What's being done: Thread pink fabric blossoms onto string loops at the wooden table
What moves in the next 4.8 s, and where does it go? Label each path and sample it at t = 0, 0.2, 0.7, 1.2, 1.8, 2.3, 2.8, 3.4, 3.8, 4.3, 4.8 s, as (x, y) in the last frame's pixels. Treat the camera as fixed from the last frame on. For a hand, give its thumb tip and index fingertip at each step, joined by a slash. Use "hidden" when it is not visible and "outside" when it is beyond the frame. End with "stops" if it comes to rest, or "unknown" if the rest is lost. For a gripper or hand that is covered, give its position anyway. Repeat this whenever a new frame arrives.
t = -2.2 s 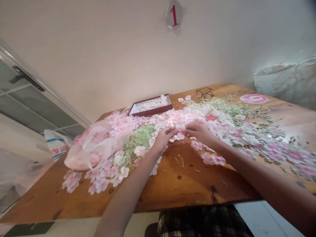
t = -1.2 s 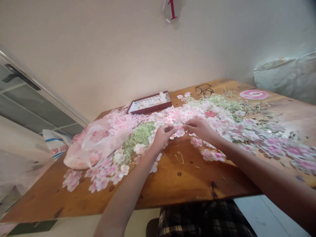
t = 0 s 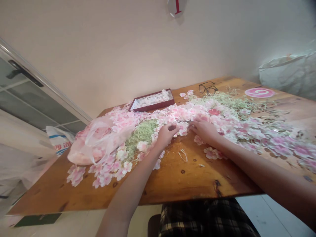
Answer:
left hand: (180, 128)/(178, 129) (180, 127)/(177, 129) (180, 126)/(178, 129) (183, 127)/(182, 129) (184, 127)/(184, 128) (183, 127)/(183, 127) (185, 130)/(185, 130) (188, 140)/(181, 143) (185, 142)/(185, 143) (182, 125)/(183, 127) (183, 125)/(185, 127)
right hand: (190, 126)/(191, 127) (192, 124)/(193, 126) (187, 126)/(187, 127) (188, 126)/(188, 129) (188, 127)/(188, 128) (187, 124)/(187, 126) (184, 129)/(184, 131) (189, 127)/(195, 129) (189, 126)/(195, 130) (187, 123)/(193, 129) (187, 123)/(191, 129)

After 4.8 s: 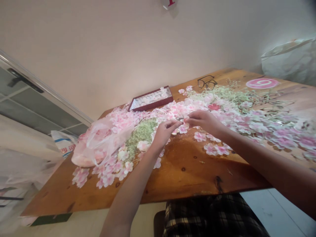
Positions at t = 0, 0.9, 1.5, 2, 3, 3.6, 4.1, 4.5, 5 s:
small pink fabric blossom: hidden (186, 125) (189, 140) (187, 143) (183, 149) stops
left hand: (181, 123)/(183, 125) (183, 125)/(182, 128) (187, 139)/(188, 141) (179, 131)/(179, 137) (182, 127)/(176, 128) (177, 123)/(179, 124) (180, 124)/(177, 123) (185, 128)/(183, 128) (178, 124)/(176, 124)
right hand: (185, 121)/(189, 127) (185, 122)/(191, 128) (188, 119)/(189, 121) (186, 128)/(187, 128) (182, 125)/(184, 123) (183, 123)/(186, 127) (184, 123)/(185, 125) (186, 119)/(186, 123) (184, 123)/(184, 125)

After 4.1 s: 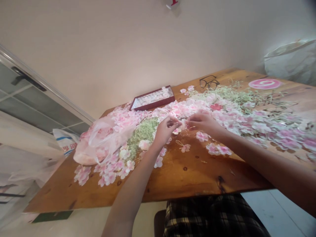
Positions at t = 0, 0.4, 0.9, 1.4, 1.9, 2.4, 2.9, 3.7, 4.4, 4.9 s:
left hand: (182, 123)/(179, 123) (187, 127)/(185, 127) (180, 123)/(178, 123) (182, 124)/(178, 119) (182, 124)/(180, 124) (179, 124)/(177, 125) (179, 125)/(177, 125) (183, 125)/(182, 126) (182, 122)/(184, 124) (186, 129)/(186, 128)
right hand: (186, 122)/(187, 125) (188, 119)/(188, 122) (187, 123)/(186, 124) (184, 124)/(186, 128) (185, 123)/(189, 128) (199, 122)/(196, 123) (204, 129)/(203, 130) (188, 125)/(187, 126) (187, 123)/(188, 127) (185, 129)/(180, 123)

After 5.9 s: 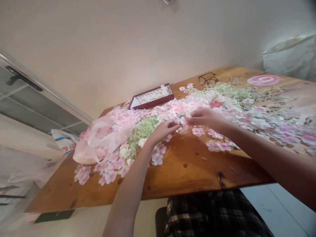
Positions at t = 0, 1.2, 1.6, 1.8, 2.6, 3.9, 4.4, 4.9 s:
pink fabric blossom sprig: (184, 124) (184, 123) (182, 125) (182, 126) (183, 127) (187, 125) (178, 141) (178, 141)
left hand: (181, 127)/(180, 128) (182, 121)/(182, 123) (181, 120)/(184, 119) (181, 120)/(183, 119) (183, 122)/(184, 123) (183, 121)/(185, 120) (174, 127)/(174, 126) (166, 119)/(165, 116)
right hand: (186, 120)/(194, 125) (185, 120)/(195, 124) (186, 119)/(191, 122) (186, 119)/(191, 122) (186, 121)/(194, 125) (190, 123)/(196, 125) (188, 126)/(193, 129) (189, 140)/(192, 145)

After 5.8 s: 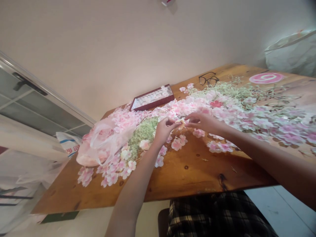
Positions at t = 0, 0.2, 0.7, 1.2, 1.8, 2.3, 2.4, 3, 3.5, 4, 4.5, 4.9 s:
left hand: (181, 124)/(177, 125) (182, 122)/(178, 126) (185, 126)/(180, 126) (179, 121)/(176, 127) (180, 125)/(174, 127) (176, 121)/(173, 123) (175, 121)/(173, 119) (180, 122)/(180, 124) (176, 121)/(176, 121) (175, 122)/(174, 115) (180, 121)/(179, 123) (180, 122)/(178, 117)
right hand: (185, 125)/(186, 123) (184, 126)/(188, 129) (184, 125)/(187, 128) (186, 124)/(188, 126) (183, 120)/(182, 121) (188, 120)/(189, 121) (188, 120)/(190, 120) (186, 123)/(185, 122) (185, 119)/(184, 119) (189, 115)/(189, 118) (185, 119)/(186, 123) (183, 122)/(186, 127)

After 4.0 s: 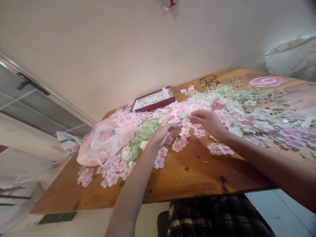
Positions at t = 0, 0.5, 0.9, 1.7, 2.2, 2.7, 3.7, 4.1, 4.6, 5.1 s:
left hand: (176, 123)/(175, 116) (181, 123)/(180, 124) (182, 123)/(179, 118) (182, 124)/(180, 124) (177, 124)/(173, 124) (177, 124)/(174, 125) stops
right hand: (190, 117)/(190, 120) (186, 121)/(187, 125) (184, 123)/(187, 129) (185, 123)/(189, 127) (195, 122)/(193, 124) (189, 128)/(189, 128) (187, 127)/(190, 128) (190, 125)/(192, 126) (188, 125)/(188, 126) (185, 124)/(187, 126)

